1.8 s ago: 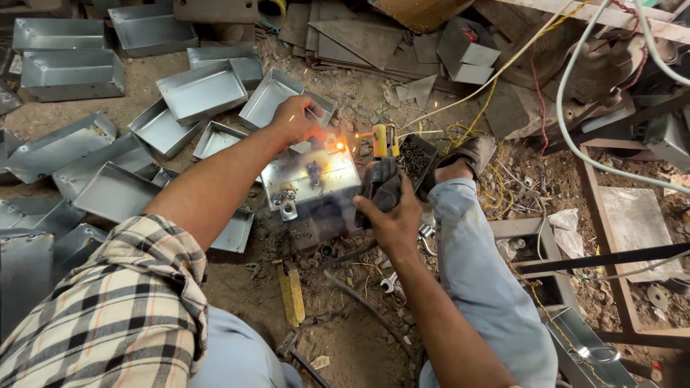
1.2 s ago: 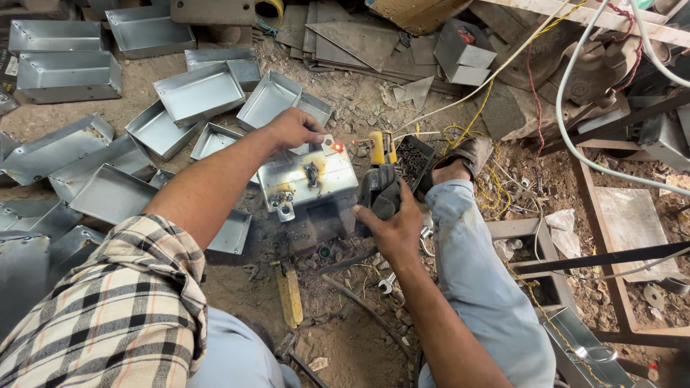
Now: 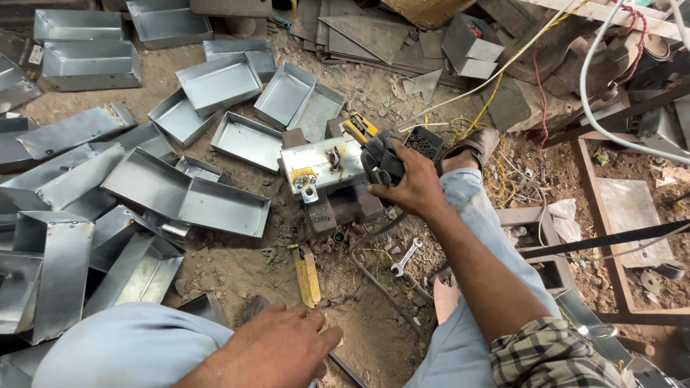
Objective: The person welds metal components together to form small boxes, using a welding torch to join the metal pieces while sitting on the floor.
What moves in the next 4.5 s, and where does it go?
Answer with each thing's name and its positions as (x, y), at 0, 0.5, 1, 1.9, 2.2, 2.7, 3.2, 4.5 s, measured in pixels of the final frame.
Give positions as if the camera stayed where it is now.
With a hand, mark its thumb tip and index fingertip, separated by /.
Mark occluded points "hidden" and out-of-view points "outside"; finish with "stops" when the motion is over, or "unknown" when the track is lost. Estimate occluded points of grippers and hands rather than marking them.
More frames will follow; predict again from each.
yellow and black welding electrode holder: (376, 151) (376, 152) (379, 157) (381, 158) (380, 159) (390, 147) (386, 158) (388, 162)
left hand: (317, 373)/(328, 338) (316, 386)/(329, 349) stops
right hand: (373, 191)/(392, 140) (372, 193)/(393, 140) (371, 195)/(391, 145) (371, 195)/(394, 144) (371, 196)/(391, 147) (376, 188)/(402, 139) (374, 197)/(401, 150) (377, 199)/(404, 156)

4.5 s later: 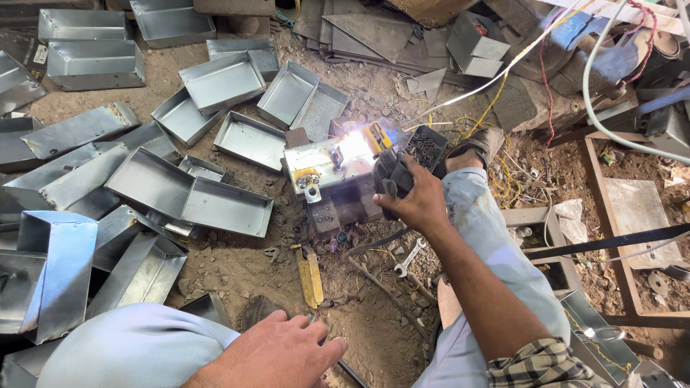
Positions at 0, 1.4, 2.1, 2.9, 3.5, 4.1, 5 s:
left hand: (316, 382)/(333, 352) (327, 382)/(332, 352) (313, 383)/(326, 344) (310, 372)/(325, 349) (314, 383)/(327, 340) (316, 378)/(324, 347) (315, 374)/(325, 350)

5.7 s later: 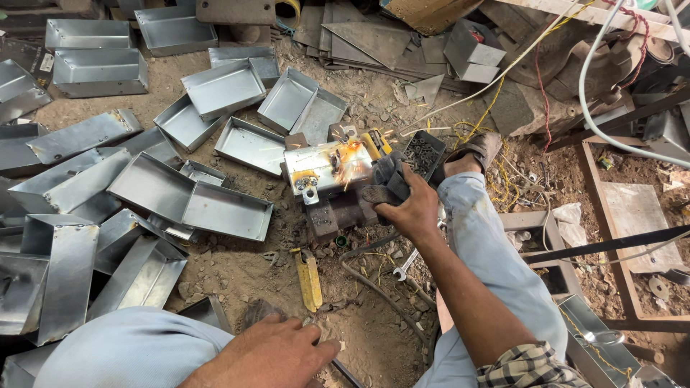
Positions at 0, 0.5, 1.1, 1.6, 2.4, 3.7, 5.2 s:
yellow and black welding electrode holder: (386, 167) (391, 174) (385, 167) (401, 159) (428, 216) (407, 259) (429, 273)
left hand: (317, 379)/(324, 354) (311, 379)/(323, 351) (309, 385)/(323, 352) (311, 375)/(324, 349) outside/(322, 348) (304, 373)/(311, 329) (261, 156)/(266, 169)
right hand: (378, 207)/(406, 164) (375, 206)/(396, 164) (375, 201)/(398, 158) (389, 197)/(415, 156) (421, 246)/(426, 227) (402, 258)/(412, 248) (408, 251)/(417, 231)

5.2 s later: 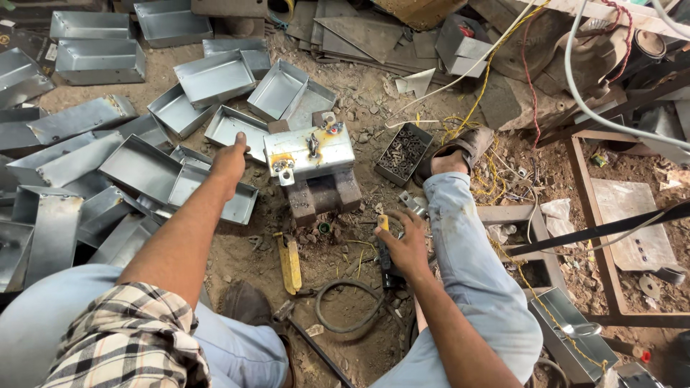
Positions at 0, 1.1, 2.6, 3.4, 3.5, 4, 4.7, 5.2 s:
yellow and black welding electrode holder: (388, 250) (365, 243) stops
metal box with ring handle and welded tabs: (309, 151) (312, 148) (273, 151) (315, 270) (316, 270) (377, 238) hidden hidden
left hand: (241, 135)/(248, 149) (250, 132)/(271, 160) (276, 144)/(276, 133) (298, 293)/(303, 290) (295, 288)/(297, 286) (284, 232)/(298, 206) (250, 233)/(266, 196) (249, 315)/(268, 268)
right hand: (378, 232)/(389, 214) (374, 236)/(383, 218) (383, 225)/(388, 209) (339, 232)/(338, 223) (337, 229)/(337, 222) (406, 238)/(409, 227) (600, 334)/(607, 321) (474, 268)/(475, 245)

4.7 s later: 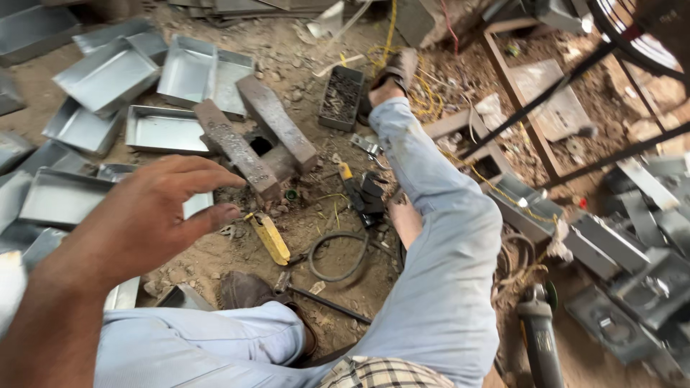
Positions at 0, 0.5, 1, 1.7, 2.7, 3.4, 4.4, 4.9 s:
metal box with ring handle: hidden outside outside outside outside (193, 159) (264, 179) (162, 157)
left hand: (240, 218)/(241, 180) (268, 294)/(269, 247) (30, 366)/outside outside outside (202, 172)/(219, 168) (207, 174)/(240, 166) (94, 158)/(125, 163)
right hand: (566, 201)/(569, 189) (452, 181)/(447, 161) (310, 222)/(306, 215) (305, 239)/(303, 230) (306, 240)/(302, 231) (273, 245)/(303, 123) (318, 171)/(272, 184) (295, 226)/(302, 229)

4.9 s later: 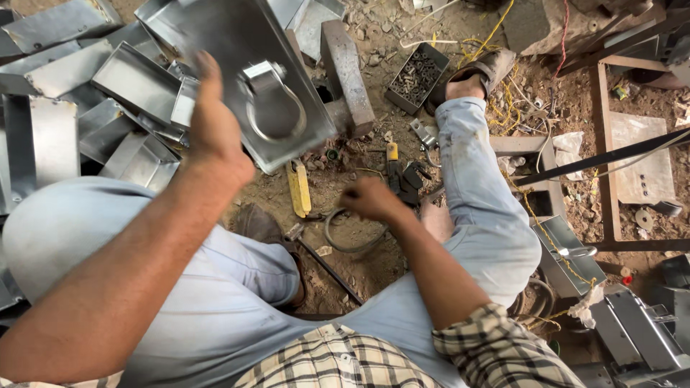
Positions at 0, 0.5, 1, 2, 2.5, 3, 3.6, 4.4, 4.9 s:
metal box with ring handle: (257, 81) (136, 59) (161, 68) (200, 68) (213, 74) (209, 75) (214, 77) (249, 99) (272, 112)
silver open-ended wrench: hidden hidden hidden hidden hidden hidden hidden (434, 139) (367, 164)
left hand: (197, 57)/(214, 74) (65, 29)/outside (110, 36)/(137, 13) (183, 60)/(199, 54) (196, 65)/(201, 57) (193, 65)/(198, 53) (200, 67)/(200, 57) (253, 89)/(245, 80) (242, 81)/(279, 86)
right hand: (338, 198)/(343, 203) (322, 233)/(330, 234) (371, 183)/(370, 181) (374, 194)/(380, 194) (375, 194)/(380, 191) (378, 194)/(383, 189) (388, 198)/(384, 194) (457, 162)/(463, 157) (367, 171)/(353, 171)

